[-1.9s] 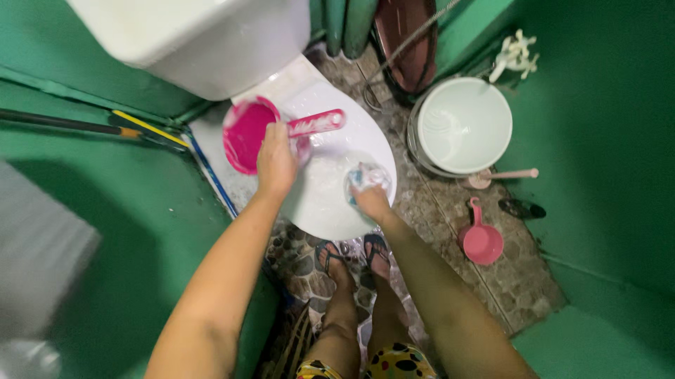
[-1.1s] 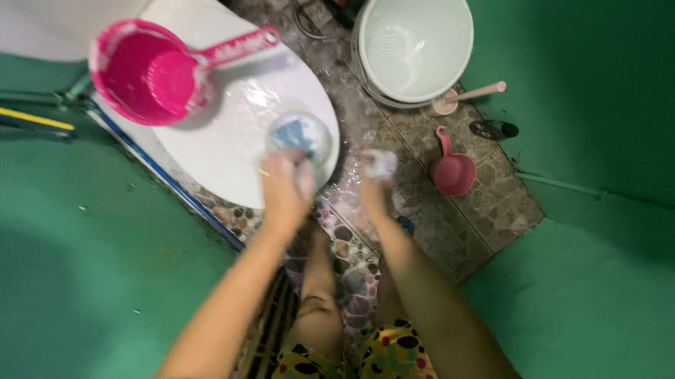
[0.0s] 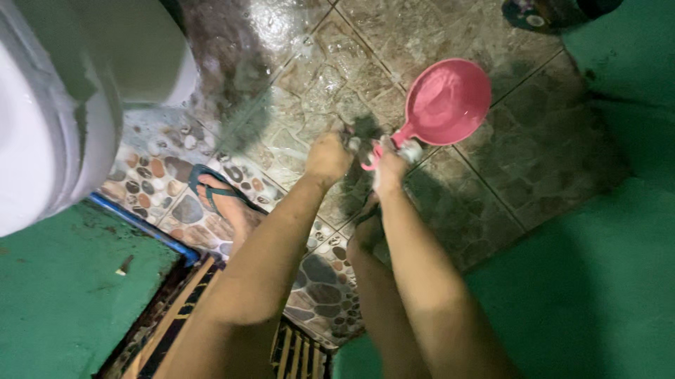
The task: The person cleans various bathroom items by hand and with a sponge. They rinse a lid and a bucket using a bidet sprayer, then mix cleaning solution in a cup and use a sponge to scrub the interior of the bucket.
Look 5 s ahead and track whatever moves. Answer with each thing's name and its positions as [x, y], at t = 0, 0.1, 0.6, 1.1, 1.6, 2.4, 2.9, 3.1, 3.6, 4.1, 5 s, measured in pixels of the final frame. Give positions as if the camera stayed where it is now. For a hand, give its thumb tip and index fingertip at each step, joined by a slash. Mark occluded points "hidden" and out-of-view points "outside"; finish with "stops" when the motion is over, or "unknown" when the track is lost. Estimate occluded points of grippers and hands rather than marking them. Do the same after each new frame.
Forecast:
light pink water dipper: [447, 102] [462, 95] [448, 78] [341, 87] [194, 234] outside outside outside outside outside outside
soapy blue sponge: outside outside outside outside outside [66, 91] outside outside outside outside outside
left hand: [357, 141]/[348, 129] [357, 145]/[351, 134] [316, 167]/[312, 158] [287, 178]/[290, 180] [237, 235]/[252, 235] [55, 250]/[41, 238] outside outside outside outside outside
right hand: [384, 136]/[389, 136] [408, 132]/[403, 133] [414, 117]/[416, 127] [329, 153]/[328, 162] [213, 303]/[223, 297] [153, 110]/[159, 100] outside outside outside [1, 157]/outside outside

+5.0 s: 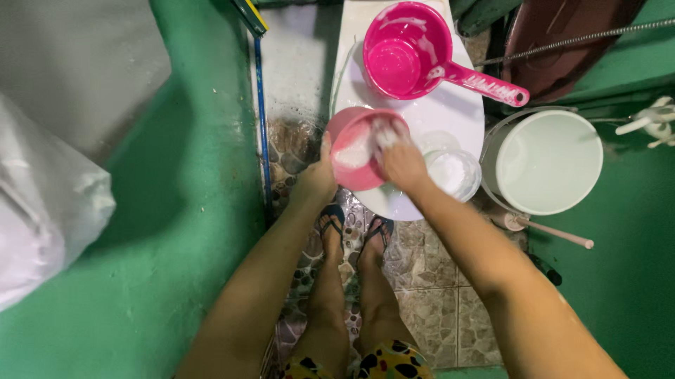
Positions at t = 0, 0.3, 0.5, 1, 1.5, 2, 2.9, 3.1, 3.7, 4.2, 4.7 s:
light pink water dipper: [362, 147] [377, 140] [385, 145] [391, 163] [375, 148] [381, 151] [383, 150] [362, 141] [337, 116] [419, 113] outside
soapy blue sponge: [385, 136] [362, 150] [357, 136] [364, 142] [357, 169] [362, 160] [373, 155] [355, 171] [437, 158] [458, 177] hidden
left hand: [332, 171]/[323, 131] [350, 171]/[330, 131] [363, 180]/[346, 152] [382, 202]/[370, 179] [346, 191]/[326, 156] [351, 188]/[333, 153] [343, 163]/[336, 175] [327, 184]/[321, 172] [352, 186]/[296, 151] [402, 214]/[404, 202] [485, 200]/[474, 198]
right hand: [377, 154]/[380, 146] [353, 157]/[351, 150] [358, 132]/[359, 129] [368, 135]/[376, 125] [366, 176]/[366, 168] [357, 166]/[358, 162] [369, 155]/[376, 156] [358, 164]/[351, 161] [427, 164]/[425, 155] [443, 190]/[478, 156] unknown

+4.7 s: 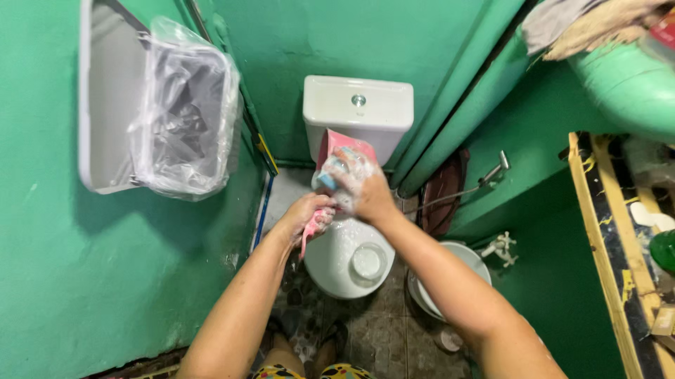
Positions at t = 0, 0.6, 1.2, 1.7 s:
light pink water dipper: [340, 153] [350, 187] [324, 173] [336, 191]
soapy blue sponge: [333, 174] [354, 142] [332, 172] [337, 160]
left hand: [332, 199]/[332, 202] [335, 212]/[337, 201] [324, 208]/[326, 203] [318, 213]/[318, 207]
right hand: [333, 192]/[332, 170] [351, 154]/[346, 144] [324, 182]/[332, 160] [328, 179]/[327, 150]

